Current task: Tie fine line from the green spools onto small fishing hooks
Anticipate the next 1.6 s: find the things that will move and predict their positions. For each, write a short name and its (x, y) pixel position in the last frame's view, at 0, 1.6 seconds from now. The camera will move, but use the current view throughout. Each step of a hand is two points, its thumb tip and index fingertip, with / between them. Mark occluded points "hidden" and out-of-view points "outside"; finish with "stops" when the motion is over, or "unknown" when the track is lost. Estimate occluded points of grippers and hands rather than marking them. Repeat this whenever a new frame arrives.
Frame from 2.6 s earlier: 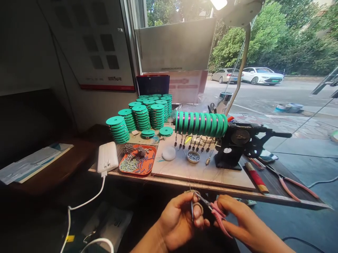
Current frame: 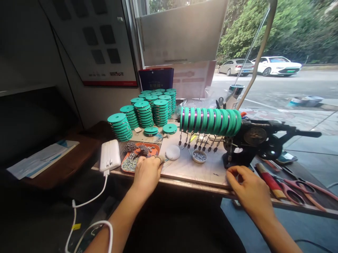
left hand: (162, 164)/(165, 165) (137, 168)/(139, 167)
right hand: (229, 171)/(228, 175) (184, 211)/(179, 216)

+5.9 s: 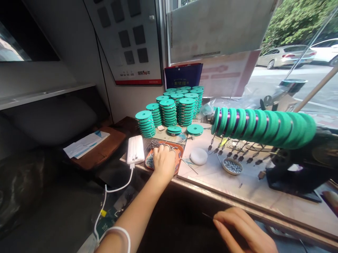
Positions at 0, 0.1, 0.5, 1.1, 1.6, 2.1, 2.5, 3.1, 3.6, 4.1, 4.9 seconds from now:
thin metal needle: hidden hidden (221, 213) (216, 221) (218, 222) (219, 219) (217, 216) (218, 219) (217, 219) (219, 215) (222, 209)
left hand: (174, 156)/(174, 158) (175, 156)/(175, 158) (195, 185)/(193, 184) (213, 224)/(212, 197) (213, 225)/(210, 199) (221, 222)/(222, 217) (214, 215)/(211, 212) (218, 219)/(215, 217) (217, 217)/(215, 219) (213, 211)/(212, 214) (221, 206)/(220, 208)

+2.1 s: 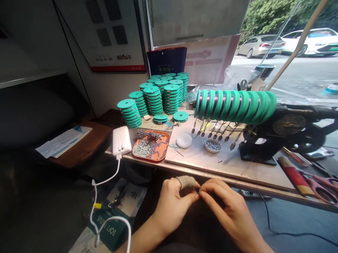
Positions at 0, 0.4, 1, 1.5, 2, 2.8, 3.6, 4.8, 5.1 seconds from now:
thin metal needle: (199, 192) (198, 189) (198, 192) (198, 193) (199, 189) (202, 183) hidden hidden hidden
left hand: (201, 194)/(202, 190) (195, 190)/(193, 188) (199, 192)/(196, 191) (198, 191)/(196, 193) (195, 187)/(194, 189) (201, 181)/(201, 183) (206, 176)/(207, 180) (207, 185)/(207, 189) (207, 184)/(207, 188)
right hand: (204, 192)/(202, 199) (208, 193)/(202, 193) (205, 193)/(201, 196) (204, 192)/(200, 196) (224, 169)/(221, 172) (210, 186)/(204, 189) (217, 144)/(215, 146) (211, 183)/(210, 195) (210, 183)/(209, 195)

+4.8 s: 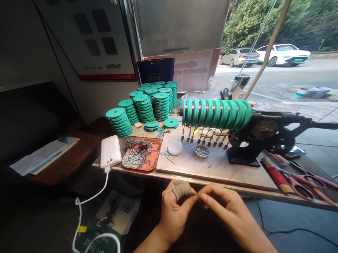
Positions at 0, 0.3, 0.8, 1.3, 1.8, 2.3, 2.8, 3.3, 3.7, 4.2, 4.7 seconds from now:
thin metal needle: hidden hidden hidden hidden (195, 189) (190, 202) (192, 195) stops
left hand: (198, 195)/(198, 199) (198, 194)/(198, 199) (198, 195)/(198, 201) (196, 195)/(198, 200) (191, 192)/(188, 185) (189, 189)/(189, 192) (192, 194)/(192, 199) (191, 194)/(192, 199) (191, 194)/(192, 200) (190, 196)/(192, 200) (190, 196)/(193, 203)
right hand: (201, 194)/(202, 206) (200, 193)/(201, 206) (200, 193)/(201, 206) (198, 193)/(201, 207) (204, 197)/(199, 197) (200, 210)/(193, 204) (196, 195)/(193, 200) (196, 196)/(194, 201) stops

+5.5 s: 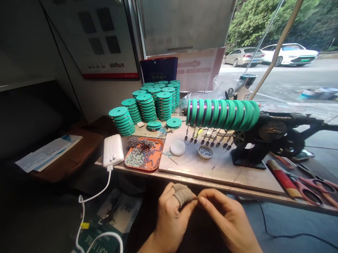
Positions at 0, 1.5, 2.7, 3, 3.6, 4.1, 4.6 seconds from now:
thin metal needle: (198, 199) (197, 199) (214, 157) (205, 171) (181, 211) (181, 205) (182, 204)
left hand: (194, 198)/(198, 201) (194, 198)/(197, 206) (189, 192)/(191, 196) (193, 192)/(193, 197) (169, 189)/(168, 191) (175, 200)/(175, 202) (179, 203)/(181, 207)
right hand: (201, 197)/(199, 204) (199, 199)/(197, 205) (221, 161)/(218, 160) (223, 166)/(216, 169) (196, 207)/(190, 214) (190, 207)/(186, 208) (190, 205)/(186, 210)

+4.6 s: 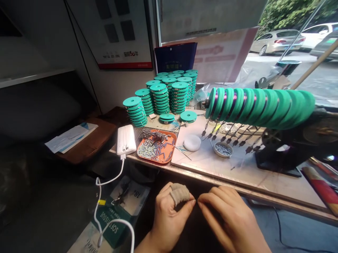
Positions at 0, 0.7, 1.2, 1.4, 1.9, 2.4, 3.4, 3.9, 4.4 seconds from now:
left hand: (192, 199)/(194, 203) (190, 197)/(193, 203) (190, 196)/(195, 201) (189, 196)/(195, 201) (189, 196)/(195, 201) (191, 197)/(195, 201) (194, 192)/(199, 194) (197, 193)/(202, 193) (200, 191)/(202, 196)
right hand: (206, 203)/(201, 208) (203, 201)/(199, 207) (204, 201)/(201, 210) (204, 201)/(201, 210) (205, 200)/(199, 207) (203, 200)/(198, 208) (207, 194)/(200, 196) (209, 194)/(203, 198) (211, 190)/(205, 197)

